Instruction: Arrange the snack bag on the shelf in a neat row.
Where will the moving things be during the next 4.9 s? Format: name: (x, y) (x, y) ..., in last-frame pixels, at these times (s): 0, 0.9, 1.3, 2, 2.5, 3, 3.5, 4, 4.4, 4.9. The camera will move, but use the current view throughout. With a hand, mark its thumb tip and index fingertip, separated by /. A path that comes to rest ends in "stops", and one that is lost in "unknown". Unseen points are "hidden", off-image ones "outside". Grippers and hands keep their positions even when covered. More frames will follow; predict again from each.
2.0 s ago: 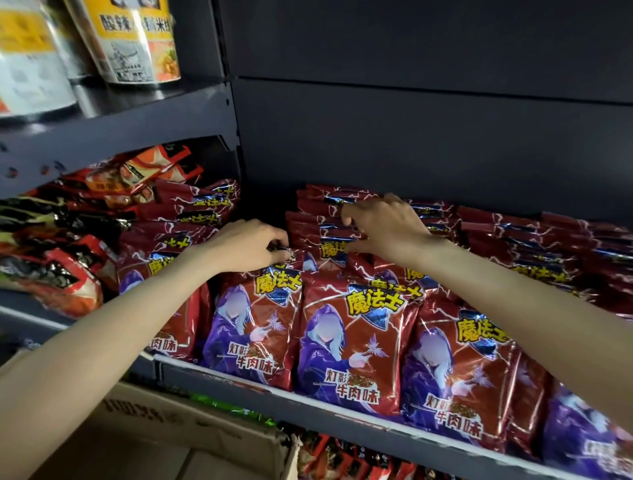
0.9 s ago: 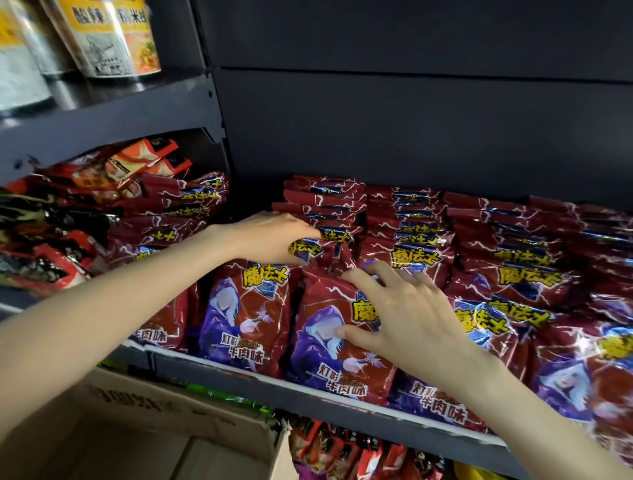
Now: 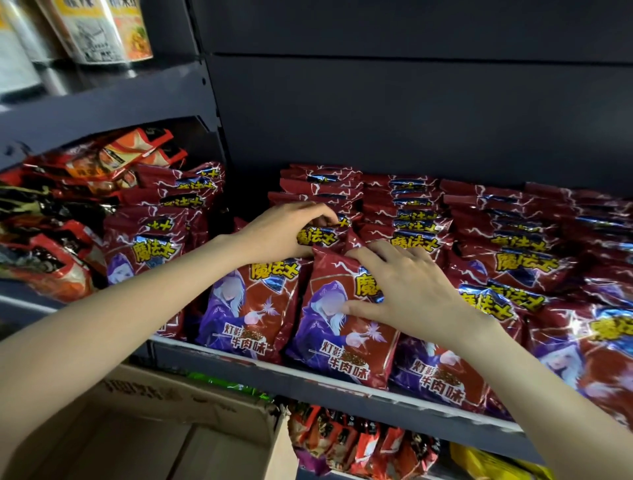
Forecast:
red and purple snack bag: (450, 356) (450, 356) (450, 356) (452, 338) (454, 336) (453, 339) (451, 339) (445, 342) (454, 336) (473, 349)
left hand: (323, 252)/(340, 220) (332, 250)/(326, 212) (324, 250)/(307, 213) (404, 273)/(407, 252) (481, 265)/(490, 250) (471, 325)/(467, 276) (395, 232)/(434, 228) (397, 267)/(399, 252) (404, 263)/(388, 240) (425, 275)/(415, 238)
right hand: (335, 303)/(344, 245) (351, 307)/(354, 243) (439, 262)/(426, 232) (464, 304)/(484, 264) (491, 281)/(482, 277) (494, 283)/(464, 263) (504, 281)/(486, 256) (410, 345)/(441, 256) (435, 339)/(456, 262) (438, 311)/(440, 269)

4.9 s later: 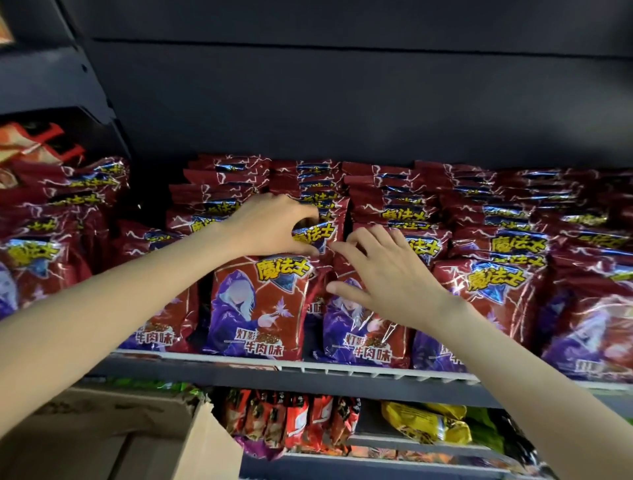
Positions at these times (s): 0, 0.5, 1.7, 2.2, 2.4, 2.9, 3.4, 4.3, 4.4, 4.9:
red and purple snack bag: (591, 332) (591, 332) (591, 332) (591, 332) (591, 332) (591, 332) (591, 332) outside outside (619, 335)
red and purple snack bag: (312, 255) (313, 273) stops
left hand: (325, 251)/(318, 218) (331, 213)/(334, 197) (487, 235)/(502, 240) (528, 225)/(528, 223) (602, 237)/(602, 224) (609, 251)/(596, 239) outside outside/(624, 270) outside (574, 279)/(571, 258)
right hand: (328, 281)/(337, 244) (451, 241)/(441, 219) (608, 247)/(591, 240) (588, 240)/(579, 226) outside outside outside outside outside (617, 343)/(607, 281)

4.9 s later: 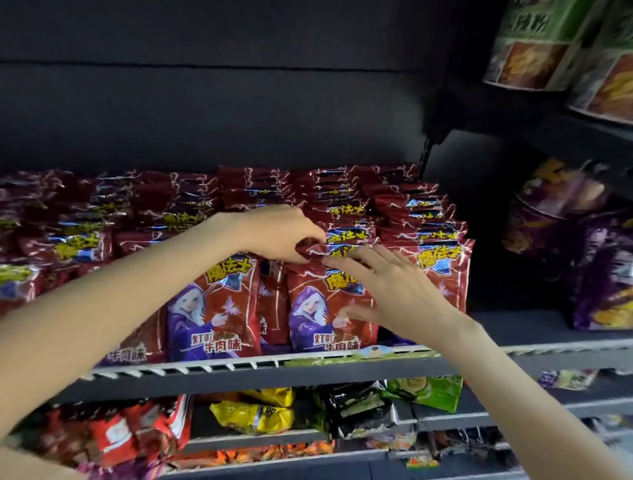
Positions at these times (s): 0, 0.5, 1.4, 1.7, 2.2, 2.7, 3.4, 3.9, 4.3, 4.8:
red and purple snack bag: (124, 332) (124, 332) (124, 332) (124, 332) (124, 332) (128, 312) (147, 308) (140, 313) (164, 297) (172, 291)
red and purple snack bag: (215, 309) (215, 309) (213, 308) (214, 308) (214, 308) (217, 308) (270, 299) stops
left hand: (318, 263)/(328, 244) (332, 252)/(336, 226) (242, 254)/(242, 242) (253, 252)/(254, 236) (121, 243)/(138, 233) (134, 306)/(153, 245) (146, 253)/(158, 240) (21, 255)/(50, 249) (137, 330)/(111, 230) (159, 318)/(128, 226)
right hand: (340, 314)/(329, 261) (351, 295)/(337, 253) (262, 293)/(255, 224) (279, 268)/(266, 225) (255, 234)/(239, 210) (171, 308)/(182, 259) (179, 237)/(174, 233) (105, 351)/(86, 253) (170, 330)/(137, 240) (177, 349)/(150, 258)

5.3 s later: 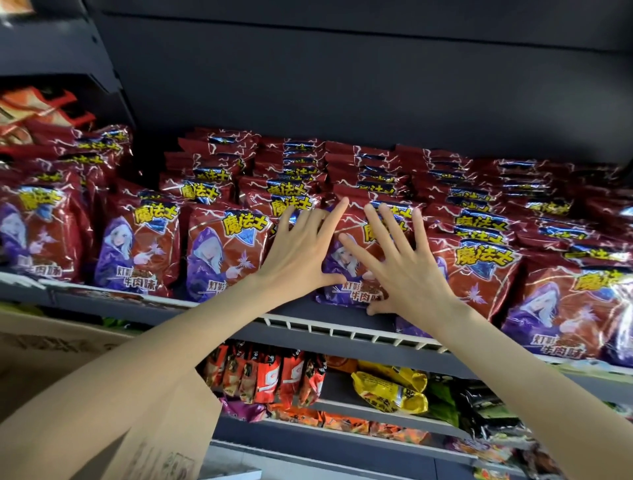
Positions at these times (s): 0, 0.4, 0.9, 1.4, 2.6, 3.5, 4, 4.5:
red and purple snack bag: (226, 252) (226, 252) (226, 252) (226, 252) (230, 262) stops
red and purple snack bag: (364, 257) (364, 258) (362, 251) (360, 253) (360, 260) (360, 260) (360, 263) (352, 270)
red and purple snack bag: (279, 211) (279, 211) (279, 211) (279, 211) (280, 235) (293, 244) (294, 252) (294, 252)
left hand: (345, 279)/(338, 196) (357, 263)/(372, 183) (347, 249)/(363, 190) (341, 250)/(362, 188) (247, 213)/(268, 185) (260, 214)/(280, 188) (264, 213)/(281, 197) (264, 195)/(280, 192)
right hand: (366, 313)/(349, 229) (366, 302)/(357, 220) (365, 303)/(353, 232) (359, 308)/(351, 231) (304, 230)/(299, 188) (292, 285)/(292, 215) (347, 316)/(345, 237) (332, 301)/(329, 249)

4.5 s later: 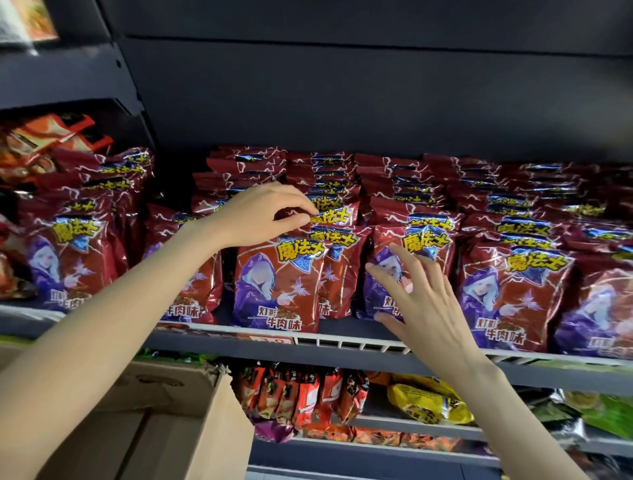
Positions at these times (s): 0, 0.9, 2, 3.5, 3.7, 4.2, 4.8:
red and purple snack bag: hidden (221, 239) (222, 228) (228, 221) (228, 221) (228, 221) hidden
left hand: (309, 213)/(321, 208) (182, 277)/(185, 208) (222, 227)/(221, 206) (223, 215)/(227, 196) (226, 212)/(229, 198) (364, 209)/(368, 214) outside/(632, 275)
right hand: (380, 316)/(376, 264) (203, 218)/(195, 210) (237, 226)/(228, 196) (243, 204)/(247, 197) (252, 198)/(251, 195) (411, 244)/(402, 242) outside

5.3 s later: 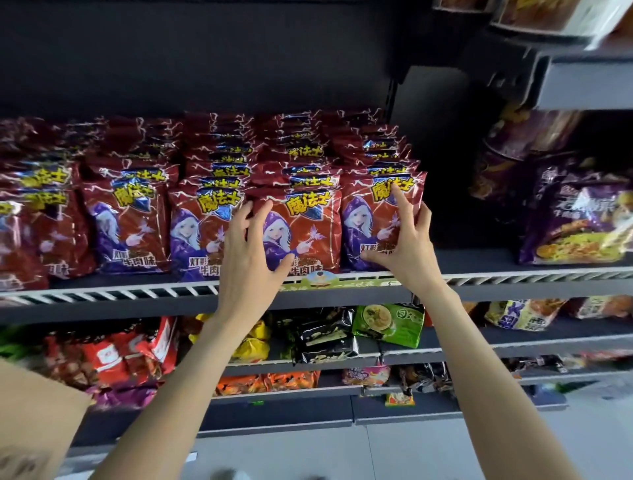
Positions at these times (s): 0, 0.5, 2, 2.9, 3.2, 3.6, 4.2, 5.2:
red and purple snack bag: (204, 232) (204, 232) (204, 232) (211, 234) (222, 232) (295, 231) (295, 230) (281, 228)
red and purple snack bag: (300, 231) (320, 232) (396, 228) (387, 230) stops
left hand: (290, 252)/(266, 202) (299, 247)/(303, 203) (371, 242)/(356, 173) (215, 240)/(167, 204) (220, 252)/(197, 211) (274, 252)/(259, 204) (291, 257)/(261, 202) (99, 270)/(108, 262)
right hand: (361, 253)/(392, 184) (385, 243)/(385, 219) (391, 232)/(418, 190) (263, 259)/(262, 217) (242, 262)/(256, 211) (308, 259)/(326, 215) (354, 252)/(363, 222) (188, 257)/(180, 250)

